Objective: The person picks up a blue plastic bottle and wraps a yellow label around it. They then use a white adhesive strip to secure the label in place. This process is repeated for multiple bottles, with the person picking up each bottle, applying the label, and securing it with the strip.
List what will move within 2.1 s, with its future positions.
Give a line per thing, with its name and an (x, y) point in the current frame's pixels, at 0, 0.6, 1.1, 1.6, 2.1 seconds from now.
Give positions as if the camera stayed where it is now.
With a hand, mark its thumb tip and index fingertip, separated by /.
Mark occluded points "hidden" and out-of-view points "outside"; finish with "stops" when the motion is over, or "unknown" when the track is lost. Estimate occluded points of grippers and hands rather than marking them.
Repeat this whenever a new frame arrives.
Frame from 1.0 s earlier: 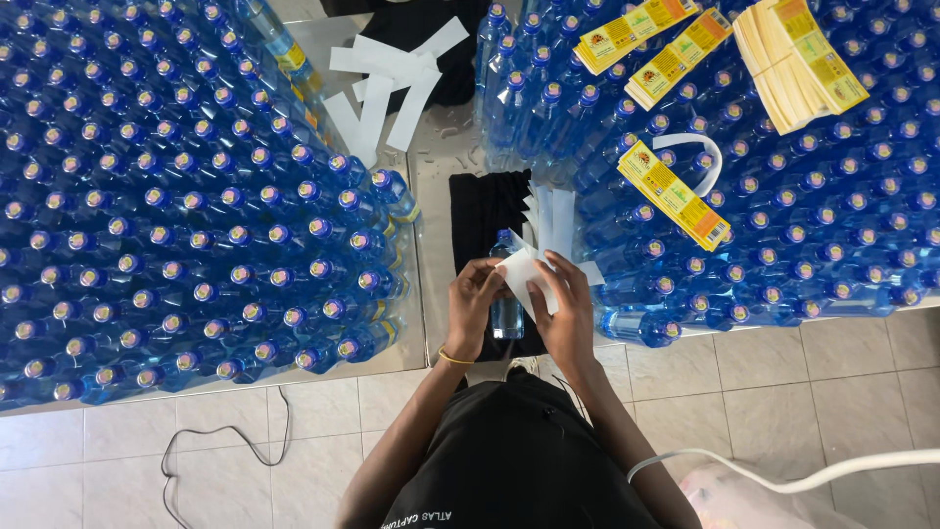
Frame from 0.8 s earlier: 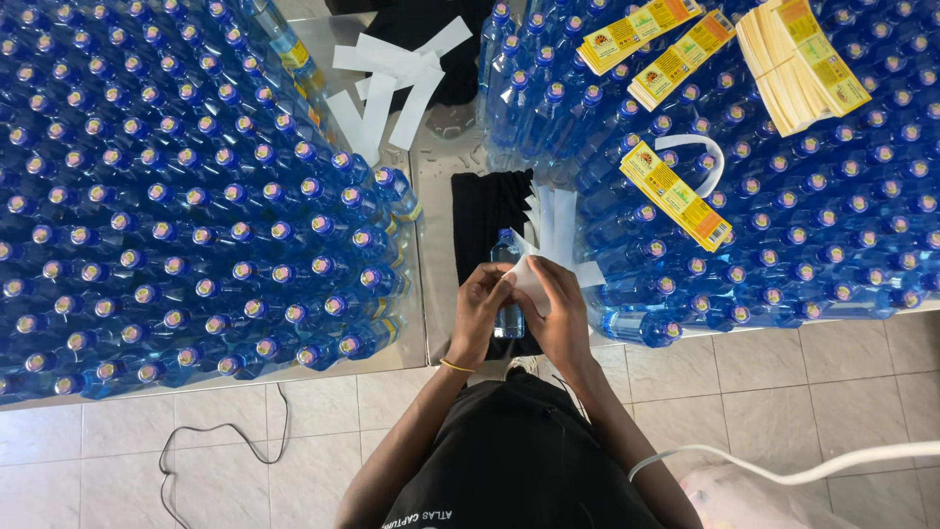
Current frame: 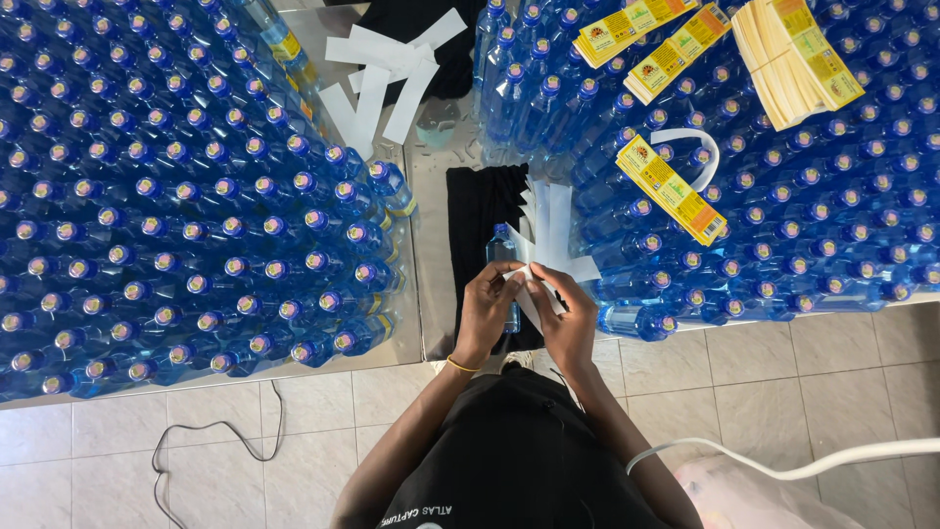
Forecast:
left hand: (520, 275)/(523, 271) (527, 278)/(529, 267) (532, 282)/(538, 263) (536, 289)/(542, 267) (501, 270)/(500, 253)
right hand: (528, 284)/(532, 262) (533, 282)/(532, 270) (542, 281)/(540, 273) (541, 285)/(540, 282) (568, 283)/(565, 280)

